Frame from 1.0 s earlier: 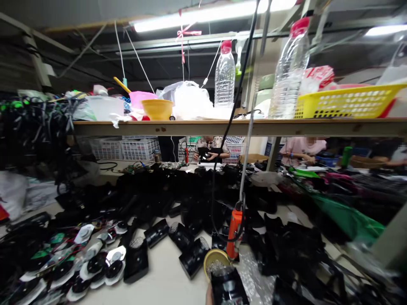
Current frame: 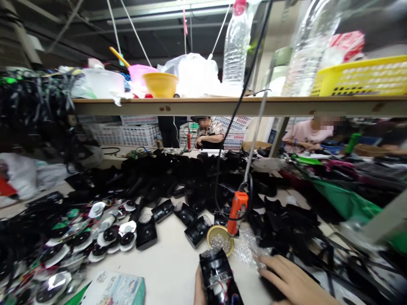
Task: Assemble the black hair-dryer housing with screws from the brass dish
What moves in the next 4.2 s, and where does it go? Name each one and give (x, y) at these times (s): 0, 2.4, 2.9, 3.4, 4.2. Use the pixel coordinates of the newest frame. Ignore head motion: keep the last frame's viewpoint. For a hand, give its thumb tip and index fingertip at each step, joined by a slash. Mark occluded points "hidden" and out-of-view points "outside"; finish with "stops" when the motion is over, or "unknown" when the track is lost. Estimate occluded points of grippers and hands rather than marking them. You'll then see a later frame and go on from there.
black housing half with grille, wiring and cord: hidden (207, 267) (209, 273) (209, 268) (195, 264)
black curved housing cover: (275, 285) (220, 277) (223, 285) (222, 281) (204, 260)

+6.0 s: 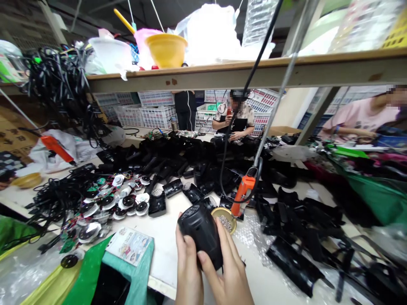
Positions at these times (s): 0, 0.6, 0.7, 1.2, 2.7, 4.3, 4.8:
black housing half with grille, wiring and cord: (195, 237) (200, 235) (201, 236) (199, 277) (184, 281) (202, 288) (205, 273)
black curved housing cover: (204, 235) (210, 246) (211, 248) (218, 267) (189, 266) (211, 274) (213, 263)
left hand: (187, 229)/(183, 217) (201, 229)/(192, 215) (209, 230)/(197, 215) (212, 267)/(184, 242) (178, 259)/(182, 248) (204, 273)/(201, 259) unknown
right hand: (206, 250)/(217, 220) (208, 257)/(220, 228) (209, 257)/(222, 228) (236, 236)/(216, 235) (220, 258)/(211, 259) (219, 245)/(213, 251) unknown

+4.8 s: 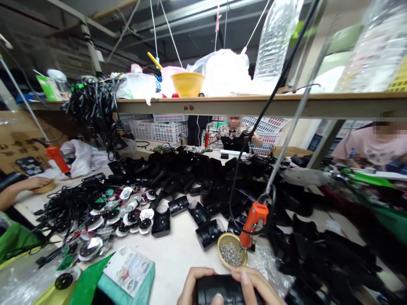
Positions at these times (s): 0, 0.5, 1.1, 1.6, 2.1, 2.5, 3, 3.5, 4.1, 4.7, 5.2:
black housing half with grille, wiring and cord: outside (219, 299) outside (217, 295) (227, 273) (223, 268) (230, 258) (229, 266) outside outside outside
black curved housing cover: outside (228, 291) (225, 299) (225, 284) (240, 272) (240, 278) (241, 259) (240, 263) outside outside outside

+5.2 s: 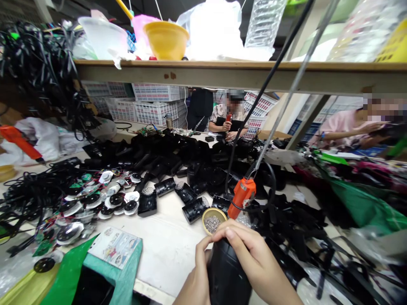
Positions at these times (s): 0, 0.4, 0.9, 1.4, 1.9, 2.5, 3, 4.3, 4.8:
black housing half with grille, wiring and cord: (220, 273) (218, 275) (220, 279) (217, 277) (213, 272) (214, 278) (208, 265) (196, 247) (193, 253)
black curved housing cover: (231, 273) (229, 275) (230, 278) (227, 277) (221, 271) (226, 266) (217, 280) (208, 251) (206, 252)
left hand: (236, 279)/(216, 234) (206, 244)/(211, 239) (209, 256)/(212, 240) (215, 265)/(209, 232) outside/(204, 225) outside/(197, 243) outside/(191, 234) (188, 263)/(188, 227) (177, 242)/(183, 228)
right hand: (226, 228)/(215, 243) (220, 229)/(216, 246) (218, 231)/(228, 250) (224, 231)/(219, 249) (217, 217)/(211, 240) (238, 233)/(208, 244) (234, 226)/(206, 230) (197, 250)/(211, 220) (196, 250)/(209, 220)

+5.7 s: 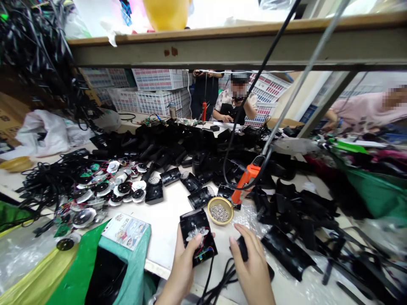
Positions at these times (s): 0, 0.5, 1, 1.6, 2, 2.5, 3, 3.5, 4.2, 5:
black housing half with grille, wiring and cord: (198, 236) (202, 246) (204, 249) (192, 230) (191, 235) (188, 225) (184, 227) (189, 227) (190, 232) (192, 241)
black curved housing cover: (253, 258) (250, 260) (250, 260) (250, 260) (250, 260) (250, 260) (250, 260) (250, 260) (215, 243) (208, 240)
left hand: (198, 230)/(192, 217) (198, 235)/(202, 223) (203, 231)/(204, 225) (195, 225)/(181, 209) (200, 245)/(175, 208) (198, 229)/(180, 212) (198, 228)/(163, 213) (197, 234)/(181, 211) unknown
right hand: (232, 238)/(232, 225) (205, 233)/(202, 213) (209, 232)/(206, 209) (213, 248)/(210, 248) (214, 255)/(202, 235) (204, 233)/(203, 232) (206, 229)/(201, 230) (213, 252)/(206, 236) (208, 236)/(216, 214) (203, 235)/(215, 212)

